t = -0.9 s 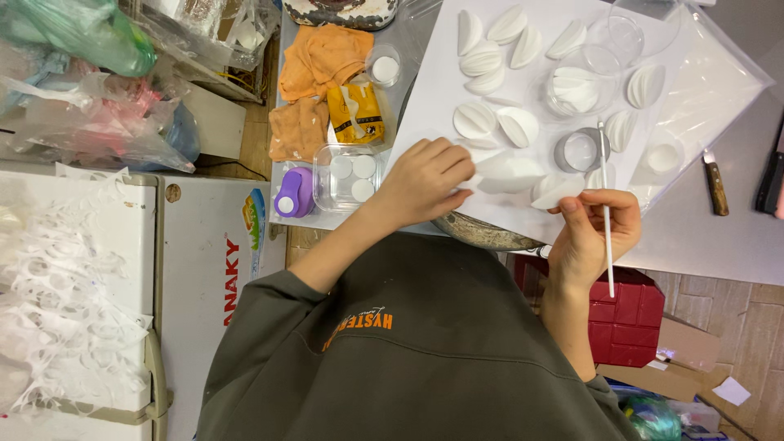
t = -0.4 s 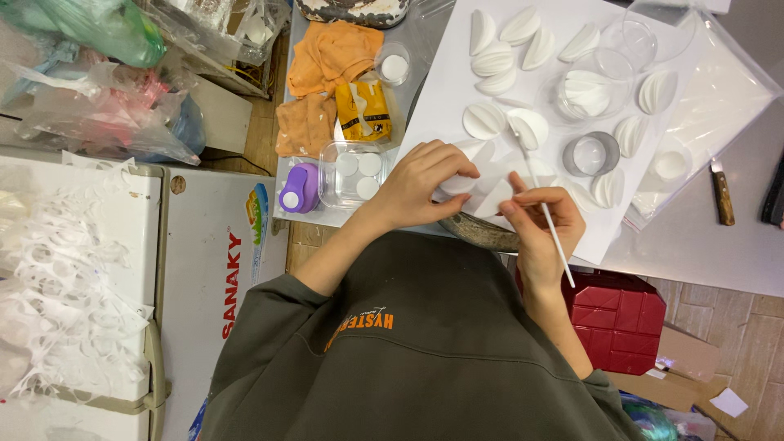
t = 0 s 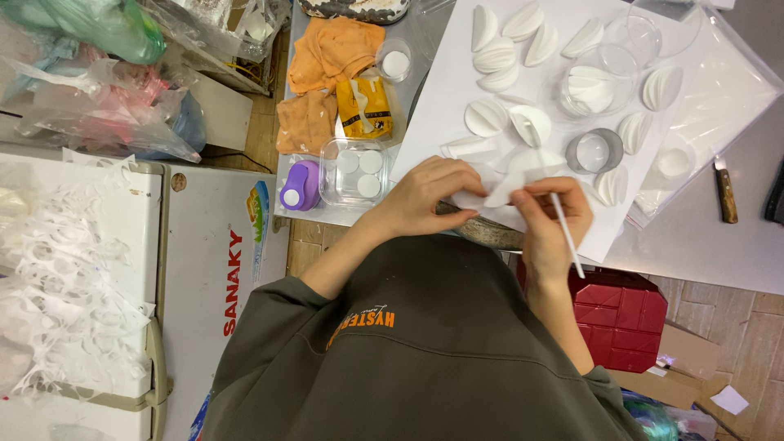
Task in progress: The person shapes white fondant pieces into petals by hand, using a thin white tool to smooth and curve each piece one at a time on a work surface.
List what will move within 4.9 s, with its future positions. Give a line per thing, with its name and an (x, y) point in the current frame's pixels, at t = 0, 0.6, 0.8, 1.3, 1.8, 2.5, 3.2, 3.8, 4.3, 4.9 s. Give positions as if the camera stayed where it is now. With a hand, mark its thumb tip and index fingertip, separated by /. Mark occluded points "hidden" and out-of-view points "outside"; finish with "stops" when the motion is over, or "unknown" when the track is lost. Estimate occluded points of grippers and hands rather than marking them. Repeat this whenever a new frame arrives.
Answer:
thin white brush: (555, 202) (603, 205) (600, 206) (587, 209) (543, 197) (563, 197) (560, 197) (559, 198) (555, 200) (542, 210)
folded white petal: (505, 190) (556, 188) (554, 188) (538, 192) (491, 186) (508, 183) (503, 183) (506, 182) (508, 177) (486, 199)
thin white oval petal: hidden hidden hidden (489, 130) (502, 154) (496, 169) (496, 180) (503, 181) (504, 176) (482, 199)
left hand: (471, 215)/(476, 193) (462, 171)/(486, 158) (475, 156)/(510, 142) (493, 147)/(499, 128) (483, 147)/(483, 138) (478, 167)/(473, 167) (478, 180)/(473, 185) (486, 191)/(483, 189) (493, 200)/(486, 192) (480, 191)/(473, 169)
right hand: (518, 192)/(532, 187) (568, 195)/(587, 195) (565, 194)/(585, 196) (549, 198)/(569, 197) (502, 190)/(522, 188) (522, 187)/(543, 186) (510, 185)/(537, 192) (511, 184)/(536, 192) (510, 183)/(535, 196) (494, 203)/(520, 224)

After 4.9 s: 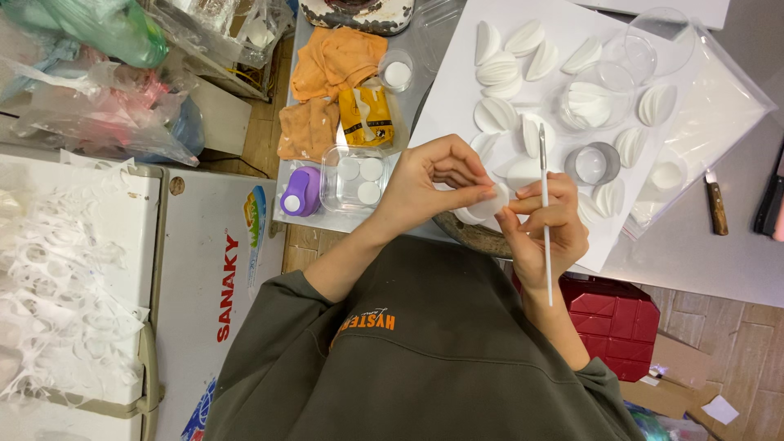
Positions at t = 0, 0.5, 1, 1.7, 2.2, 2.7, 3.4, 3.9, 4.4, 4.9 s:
thin white brush: (545, 213) (535, 194) (563, 219) (551, 230) (579, 206) (560, 208) (567, 200) (597, 204) (557, 190) (557, 187)
folded white petal: (490, 202) (492, 193) (498, 214) (489, 226) (523, 201) (523, 201) (523, 201) (523, 201) (523, 201) hidden
thin white oval petal: (486, 202) (490, 193) (495, 214) (488, 226) (523, 201) (523, 201) (523, 201) (523, 201) (523, 201) hidden
folded white petal: (484, 146) (484, 146) (484, 146) (484, 146) (510, 171) (499, 195) (495, 190) (491, 179) (491, 182) (495, 189)
curved white petal: hidden hidden hidden hidden hidden (516, 199) (508, 191) (549, 171) (513, 182) (504, 187)
left hand: (485, 194)/(478, 172) (495, 211)/(488, 178) (485, 217)/(492, 197) (472, 210)/(479, 213) (486, 179)/(491, 170) (492, 187)/(497, 175) (488, 184)/(496, 167) (477, 170)/(480, 156) (478, 178)/(486, 165) (482, 186)/(497, 165)
right hand: (498, 206)/(524, 227) (483, 203)/(502, 190) (528, 224)/(537, 219) (514, 223)/(518, 220) (549, 189)/(558, 171) (531, 196)/(528, 190) (511, 193)/(531, 184) (562, 166)/(575, 152) (524, 179)/(529, 168) (511, 186)/(526, 173)

